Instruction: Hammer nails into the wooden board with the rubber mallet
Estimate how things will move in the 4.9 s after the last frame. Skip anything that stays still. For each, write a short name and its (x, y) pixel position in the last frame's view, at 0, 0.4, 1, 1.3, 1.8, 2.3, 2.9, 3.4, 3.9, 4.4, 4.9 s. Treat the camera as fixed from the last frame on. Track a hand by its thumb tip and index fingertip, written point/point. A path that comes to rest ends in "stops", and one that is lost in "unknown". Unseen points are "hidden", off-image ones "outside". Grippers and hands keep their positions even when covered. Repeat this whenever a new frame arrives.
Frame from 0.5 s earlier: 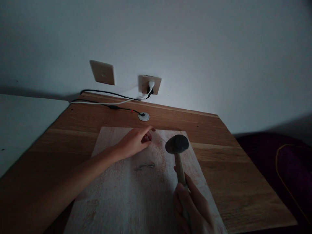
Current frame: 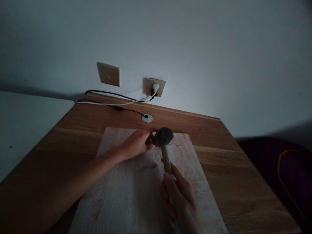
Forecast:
right hand: (164, 170)/(160, 168) (165, 170)/(162, 166) (165, 171)/(161, 167) (167, 172)/(163, 167) (166, 172)/(163, 167) (170, 172)/(166, 165) (166, 173)/(162, 170) (164, 174)/(161, 170) (164, 173)/(162, 174) (164, 173)/(161, 169) (166, 174)/(164, 169)

